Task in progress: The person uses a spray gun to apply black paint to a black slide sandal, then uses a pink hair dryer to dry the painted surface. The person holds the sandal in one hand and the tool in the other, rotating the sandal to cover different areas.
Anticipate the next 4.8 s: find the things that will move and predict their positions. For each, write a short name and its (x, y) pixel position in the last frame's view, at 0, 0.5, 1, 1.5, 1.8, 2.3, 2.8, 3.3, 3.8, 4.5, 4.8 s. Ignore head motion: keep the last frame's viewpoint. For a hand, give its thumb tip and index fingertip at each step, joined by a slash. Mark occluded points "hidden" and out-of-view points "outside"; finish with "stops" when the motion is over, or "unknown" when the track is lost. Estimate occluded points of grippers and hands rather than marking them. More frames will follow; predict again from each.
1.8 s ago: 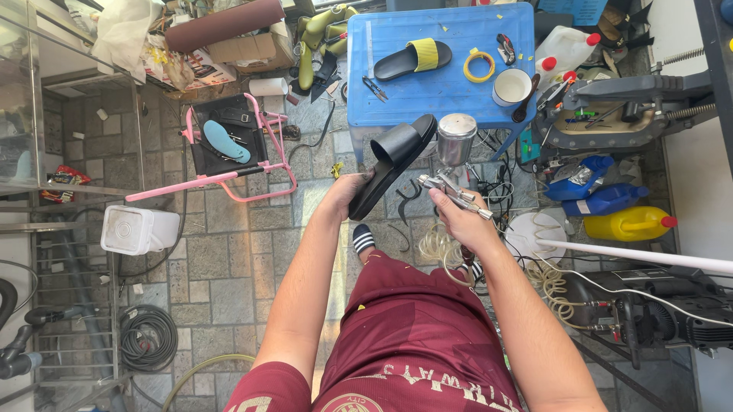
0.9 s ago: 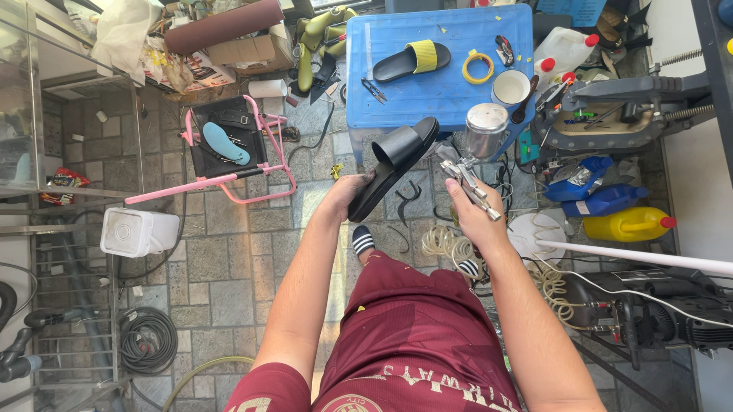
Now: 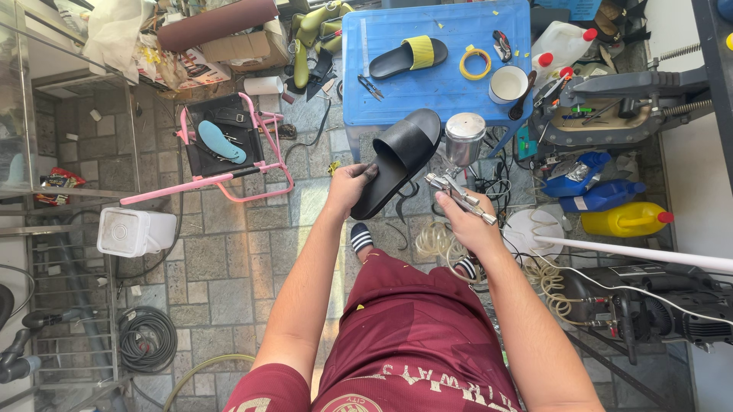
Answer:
black slide sandal: (397, 162) (399, 161) (400, 162) (401, 161) (399, 162) (406, 175) (404, 147) (409, 152) (415, 161) stops
metal spray gun with paint cup: (458, 183) (468, 182) (480, 179) (473, 185) (483, 184) (477, 183) (469, 180) (457, 177) (464, 172) (456, 169) (452, 171)
left hand: (375, 168)/(377, 168) (376, 168)/(374, 164) (377, 170)/(374, 164) (383, 177)/(371, 161) (387, 178)/(380, 166) (408, 191)/(398, 182) (390, 170)/(379, 140) (398, 175)/(386, 146) (402, 175)/(384, 149) stops
right hand: (440, 196)/(444, 208) (448, 193)/(451, 207) (462, 187)/(463, 197) (455, 195)/(460, 206) (462, 194)/(456, 199) (460, 191)/(465, 203) (448, 189)/(448, 201) (435, 184)/(438, 199) (444, 178)/(448, 192) (438, 177)/(441, 191) (431, 179)/(436, 192)

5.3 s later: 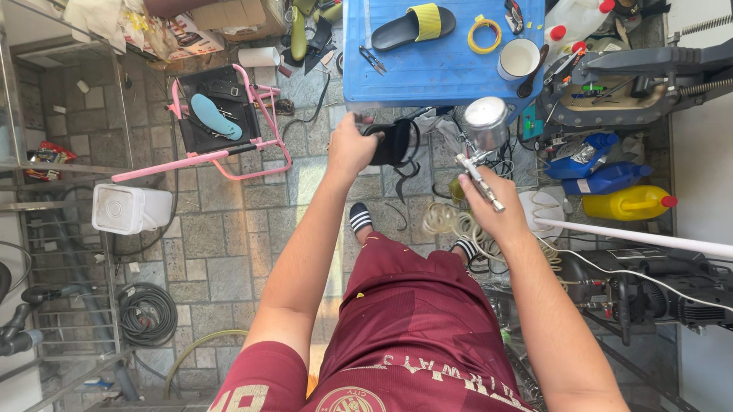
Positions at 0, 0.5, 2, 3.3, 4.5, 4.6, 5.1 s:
black slide sandal: (389, 142) (397, 134) (404, 149) (403, 148) (407, 142) stops
metal spray gun with paint cup: (480, 167) (450, 170) (452, 161) (449, 167) stops
left hand: (380, 134)/(364, 120) (389, 127)/(375, 121) (396, 141)/(384, 135) (394, 140)/(380, 132) (394, 139)/(376, 137) stops
right hand: (463, 178)/(468, 181) (432, 182)/(438, 191) (439, 172)/(445, 181) (433, 180)/(438, 190) (440, 178)/(445, 187) (439, 179)/(445, 188) (435, 178)/(438, 190)

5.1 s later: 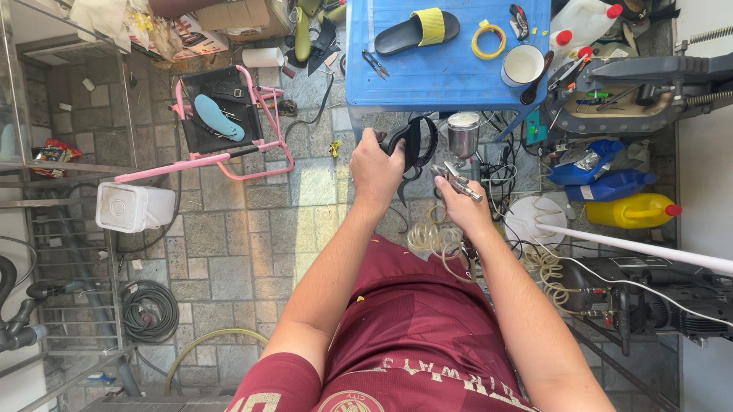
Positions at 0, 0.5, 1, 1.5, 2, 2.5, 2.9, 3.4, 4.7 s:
black slide sandal: (412, 142) (413, 144) (423, 144) (421, 142) (421, 143) (422, 142) (421, 142) (414, 144) (424, 151)
metal spray gun with paint cup: (457, 171) (467, 162) (463, 163) (461, 170) (468, 168) (471, 167) (468, 170) (477, 165) (473, 153)
left hand: (400, 142)/(382, 139) (401, 143)/(383, 140) (408, 146)/(389, 145) (407, 145)/(390, 143) (408, 145)/(391, 143) (407, 145)/(390, 143) (407, 145)/(389, 142) (407, 141)/(394, 132) (416, 151)/(405, 141)
right hand: (439, 180)/(442, 191) (448, 172)/(451, 184) (451, 174)/(456, 184) (443, 180)/(443, 193) (450, 177)/(454, 192) (453, 176)/(455, 187) (448, 179)/(452, 193) (458, 175)/(464, 184) (455, 164)/(459, 174)

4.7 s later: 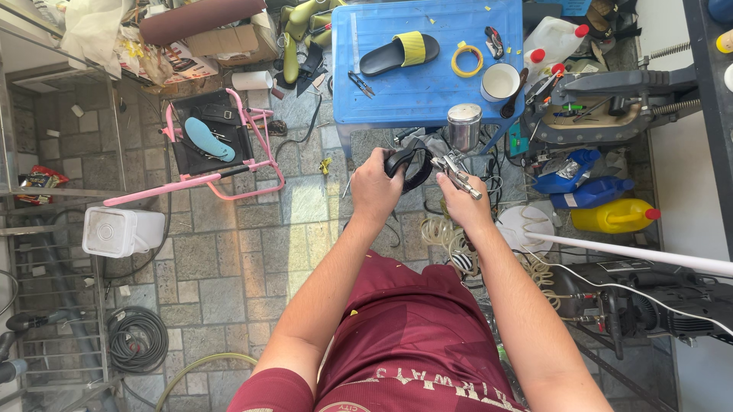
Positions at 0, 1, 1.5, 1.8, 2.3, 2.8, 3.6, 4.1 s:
black slide sandal: (410, 165) (403, 163) (407, 156) (411, 148) (410, 158) (419, 150) (403, 169) (404, 170)
metal spray gun with paint cup: (457, 165) (462, 176) (491, 193) (493, 187) (541, 189) (530, 195) (494, 170) (483, 170)
left hand: (402, 165)/(391, 156) (391, 157)/(376, 153) (364, 164)/(363, 162) (367, 170)/(370, 168) (401, 207)/(398, 173) (387, 180)/(385, 164) (379, 180)/(374, 168) (378, 180)/(373, 168)
right hand: (441, 176)/(445, 185) (444, 188)/(448, 198) (467, 199)/(462, 206) (469, 194)/(467, 203) (511, 192)/(507, 194) (504, 200)/(498, 207) (476, 182)/(483, 195) (468, 184)/(474, 193)

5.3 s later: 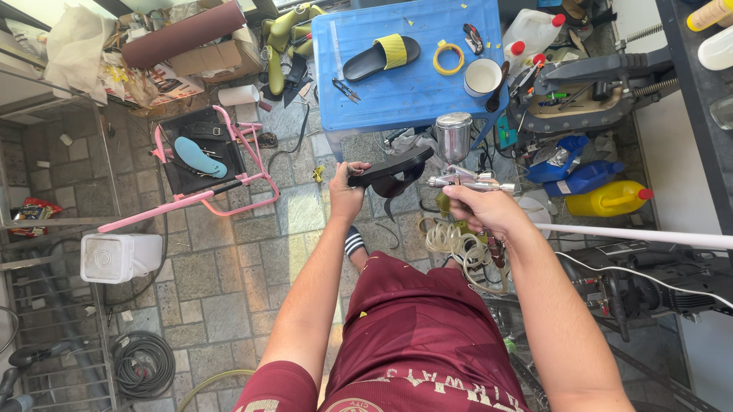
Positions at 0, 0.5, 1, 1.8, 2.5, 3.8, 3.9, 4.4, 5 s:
left hand: (365, 181)/(358, 173) (357, 180)/(357, 172) (357, 181)/(356, 173) (358, 181)/(356, 174) (372, 194)/(360, 182) (373, 195)/(361, 184) (372, 194)/(362, 182) stops
right hand: (448, 188)/(450, 196) (438, 186)/(449, 204) (440, 184)/(452, 202) (445, 183)/(457, 200) (457, 191)/(468, 203) (451, 185)/(458, 202) (449, 183)/(453, 197) (448, 190)/(458, 204) (444, 192)/(454, 207)

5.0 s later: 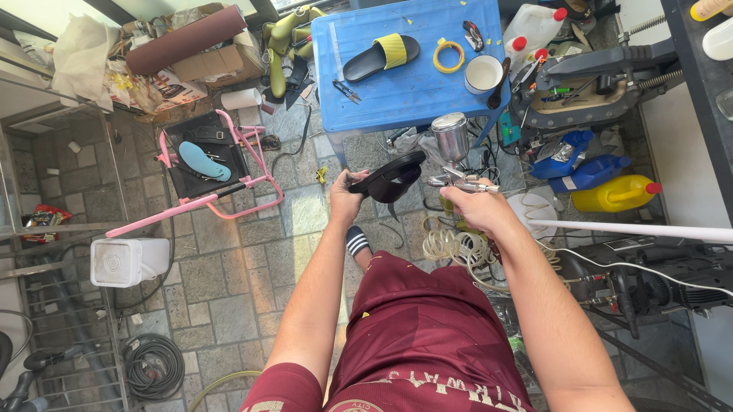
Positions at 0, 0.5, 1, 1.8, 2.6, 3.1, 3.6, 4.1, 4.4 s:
black slide sandal: (389, 176) (390, 174) (390, 176) (391, 179) (413, 176) (396, 196) stops
metal spray gun with paint cup: (457, 174) (449, 175) (444, 175) (466, 168) (503, 201) (482, 182) (464, 185) (460, 194) (461, 198)
left hand: (370, 190)/(361, 182) (365, 190)/(361, 181) (364, 193)/(363, 180) (372, 192)/(363, 181) (381, 198)/(388, 174) (364, 199)/(376, 189) stops
right hand: (444, 191)/(454, 206) (434, 193)/(446, 208) (432, 195)/(445, 210) (451, 183)/(456, 199) (484, 222)/(487, 222) (466, 200)/(476, 205) (452, 204)/(454, 200) (452, 218)/(452, 211) (456, 222)/(452, 214)

